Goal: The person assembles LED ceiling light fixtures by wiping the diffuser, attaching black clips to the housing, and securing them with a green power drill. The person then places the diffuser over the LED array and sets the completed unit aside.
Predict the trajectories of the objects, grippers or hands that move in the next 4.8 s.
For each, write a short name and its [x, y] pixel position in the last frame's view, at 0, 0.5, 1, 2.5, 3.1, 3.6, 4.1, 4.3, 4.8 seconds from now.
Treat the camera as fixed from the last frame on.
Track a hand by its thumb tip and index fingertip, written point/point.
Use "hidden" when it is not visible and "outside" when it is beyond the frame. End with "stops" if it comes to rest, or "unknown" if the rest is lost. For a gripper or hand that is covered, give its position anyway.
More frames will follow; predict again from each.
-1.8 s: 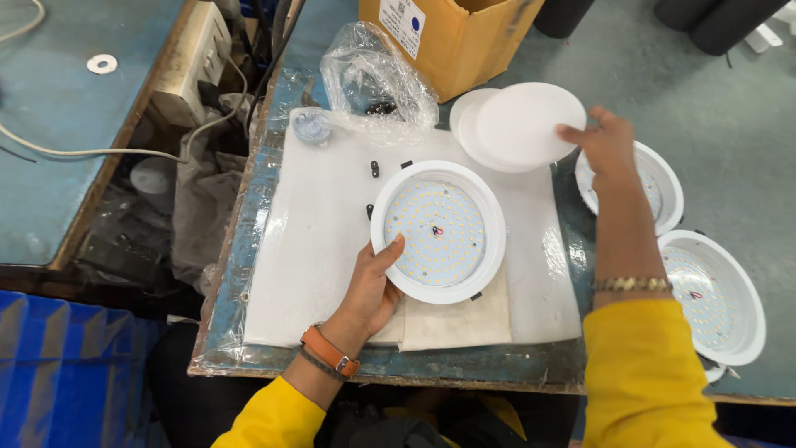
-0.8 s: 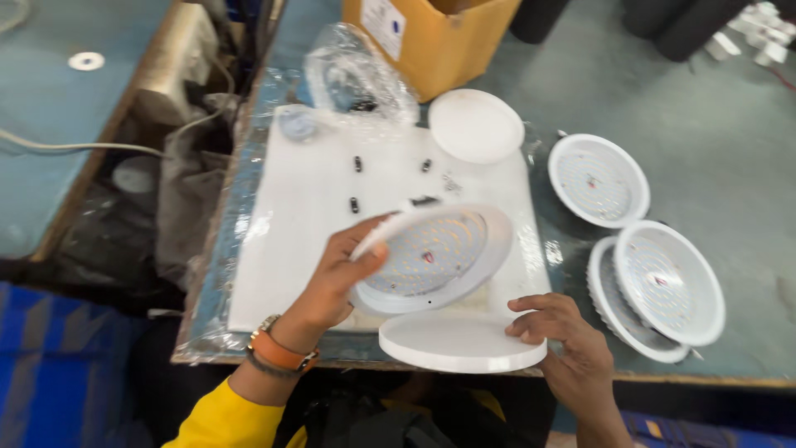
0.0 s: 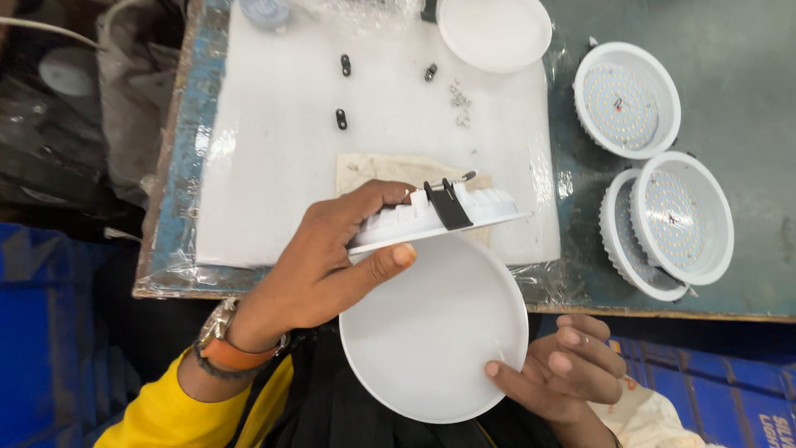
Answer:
white round LED light housing: [438, 219] [378, 152] [362, 116] stops
white round diffuser cover: [433, 326] [522, 277] [407, 210] [366, 212] [362, 202] [414, 200] [401, 193] [381, 199] [399, 227]
beige wiping cloth: [404, 174] [404, 174] hidden [454, 203] [453, 222] [458, 212] [454, 209] [483, 210] [504, 230]
left hand: [417, 249]/[420, 202] [330, 113]/[330, 71] [370, 208]/[343, 129] [334, 223]/[309, 172] [329, 214]/[298, 162] [383, 223]/[376, 175] [371, 210]/[355, 158] [338, 200]/[306, 146] [348, 217]/[329, 163]
right hand: [479, 345]/[484, 377] [551, 326]/[573, 328] [467, 274]/[495, 254] [427, 223]/[424, 220] [467, 229]/[471, 220] [418, 234]/[428, 223] [439, 206]/[445, 203] [490, 195]/[500, 191] [545, 218]/[550, 218]

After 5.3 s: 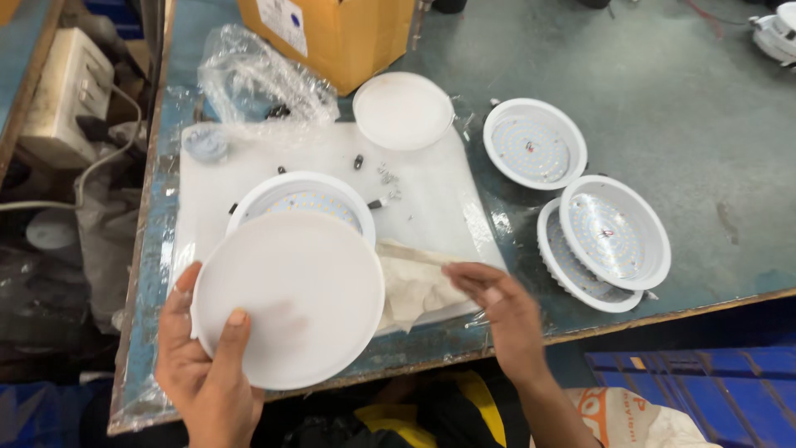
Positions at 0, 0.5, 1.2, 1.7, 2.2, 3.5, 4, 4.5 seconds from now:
white round diffuser cover: [289, 299] [324, 273] [314, 297] [566, 311] [458, 204] [443, 210] [439, 209] [529, 215]
beige wiping cloth: [415, 286] [428, 289] [416, 303] [416, 303] [407, 303] [388, 302] [394, 305] [394, 305]
left hand: [243, 312]/[200, 271] [284, 302]/[240, 260] [260, 286]/[253, 249] [381, 268]/[428, 249] [453, 359]/[427, 275] [404, 360]/[390, 358] [312, 322]/[372, 344] [339, 305]/[415, 276]
right hand: [474, 305]/[457, 268] [425, 334]/[403, 318] [431, 296]/[440, 239] [563, 305]/[581, 274] [487, 250]/[478, 239] [473, 251]/[463, 244] [471, 249]/[462, 239] [558, 256]/[551, 238]

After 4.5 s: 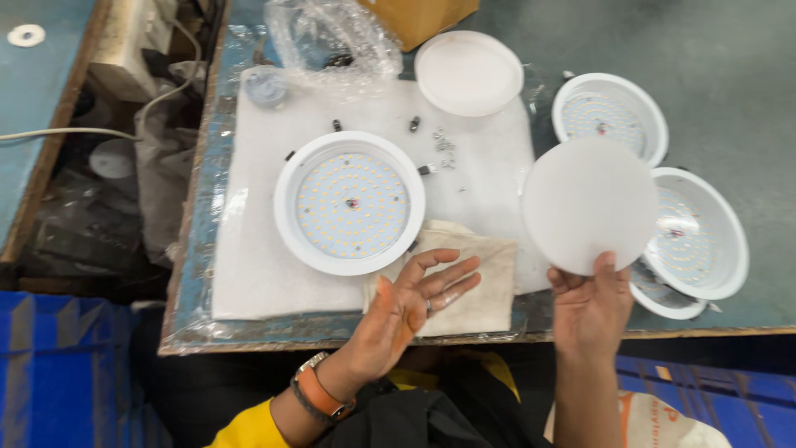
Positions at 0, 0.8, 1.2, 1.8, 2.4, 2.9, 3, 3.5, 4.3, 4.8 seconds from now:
white round diffuser cover: [590, 207] [564, 200] [564, 200] [564, 200] [564, 200] [564, 200] [564, 200] [564, 200] [564, 200] [551, 195]
beige wiping cloth: [460, 280] [424, 291] [464, 276] [507, 240] [496, 238] [488, 230] [488, 230] [494, 242] [787, 310] [766, 319]
left hand: [384, 271]/[460, 253] [270, 287]/[350, 233] [320, 273]/[381, 207] [553, 399]/[547, 267] [405, 310]/[425, 192] [474, 382]/[450, 241] [481, 393]/[457, 253] [326, 282]/[357, 167] [499, 251]/[514, 259] [518, 201]/[522, 206]
right hand: [612, 254]/[606, 234] [401, 322]/[433, 240] [473, 262]/[458, 224] [544, 237]/[501, 232] [542, 192]/[503, 180] [491, 235]/[478, 211] [496, 233]/[476, 216] [526, 240]/[508, 198] outside/[787, 287] outside/[769, 293]

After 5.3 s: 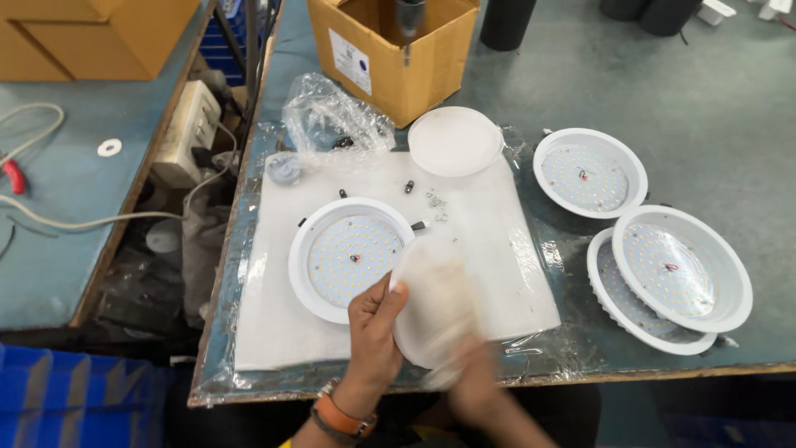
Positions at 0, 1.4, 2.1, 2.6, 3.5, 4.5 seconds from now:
white round diffuser cover: [425, 299] [447, 303] [557, 265] [406, 291] [416, 225] [170, 278]
beige wiping cloth: [442, 311] [530, 297] [609, 303] [424, 331] [437, 260] [608, 287]
left hand: [398, 291]/[413, 271] [379, 272]/[409, 275] [363, 269]/[401, 255] [333, 284]/[426, 265] [438, 257]/[448, 207] [148, 305]/[213, 206]
right hand: [475, 325]/[462, 321] [561, 290]/[528, 259] [622, 295]/[633, 255] [432, 374]/[417, 350] [435, 281]/[426, 233] [661, 288]/[709, 221]

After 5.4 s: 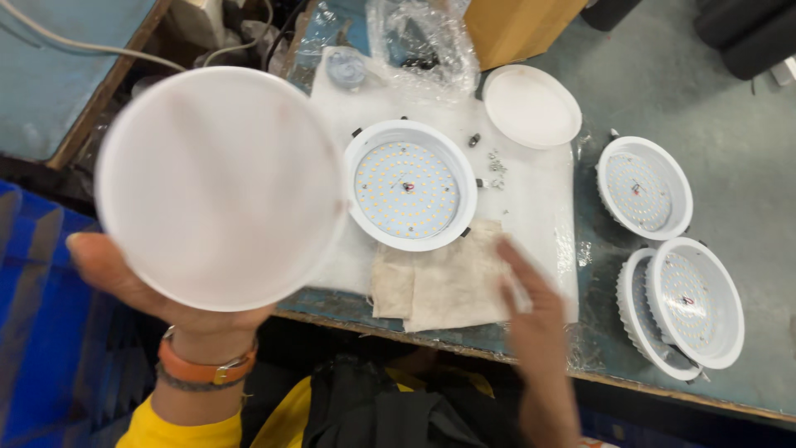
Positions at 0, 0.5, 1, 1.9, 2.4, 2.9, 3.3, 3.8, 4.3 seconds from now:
white round LED light housing: [409, 187] [409, 187] [419, 170] [493, 254] [490, 257] [490, 249] [474, 245] [446, 234] [449, 236]
white round diffuser cover: [220, 189] [508, 312] [489, 267] [468, 288] [473, 277] [475, 266] [460, 251] [439, 236] [441, 238]
left hand: [156, 203]/[240, 115] [407, 204]/[390, 220] [378, 126]/[369, 122] [462, 252]/[469, 214] [469, 301]/[468, 218] [470, 277]/[468, 209] [461, 252]/[456, 193] [444, 223]/[432, 183] [445, 216]/[430, 182]
right hand: [490, 281]/[493, 245] [547, 331]/[561, 308] [525, 288]/[536, 269] [520, 307]/[536, 278] [516, 298]/[538, 284] [513, 284]/[539, 265] [507, 262]/[550, 232] [490, 243]/[492, 221] [488, 240]/[490, 223]

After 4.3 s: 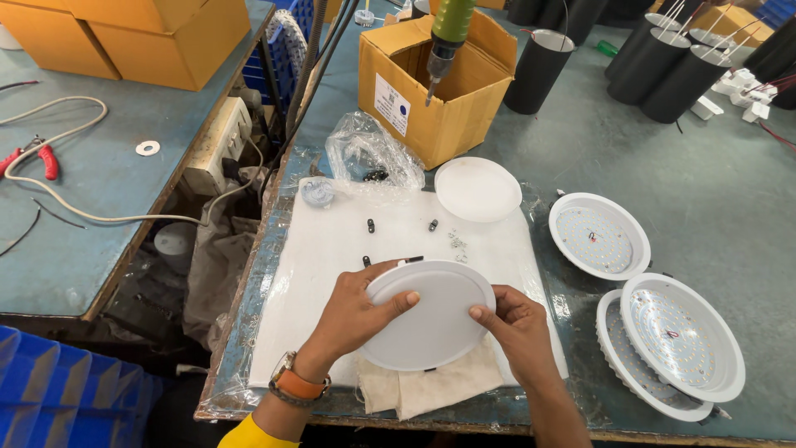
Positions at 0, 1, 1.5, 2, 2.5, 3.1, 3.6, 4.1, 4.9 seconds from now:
white round LED light housing: [427, 315] [300, 366] [329, 389] [332, 383] [325, 382] [343, 367] [341, 341] [341, 344] [231, 272]
white round diffuser cover: [427, 317] [300, 365] [330, 392] [333, 383] [325, 382] [344, 368] [341, 341] [341, 344] [239, 271]
beige wiping cloth: [429, 385] [419, 347] [310, 321] [380, 334] [409, 428] [386, 319] [389, 420] [319, 347] [415, 360]
left hand: [419, 297]/[405, 269] [295, 318]/[291, 318] [332, 331]/[328, 324] [335, 343]/[310, 346] [316, 342]/[304, 347] [342, 338]/[322, 320] [326, 306]/[314, 304] [293, 280]/[297, 319] [192, 301]/[183, 283]
right hand: [473, 311]/[473, 295] [408, 356]/[405, 310] [365, 338]/[319, 314] [411, 357]/[386, 322] [393, 444]/[375, 429] [418, 346]/[398, 304] [400, 428]/[363, 408] [316, 367]/[283, 330] [410, 354]/[400, 296]

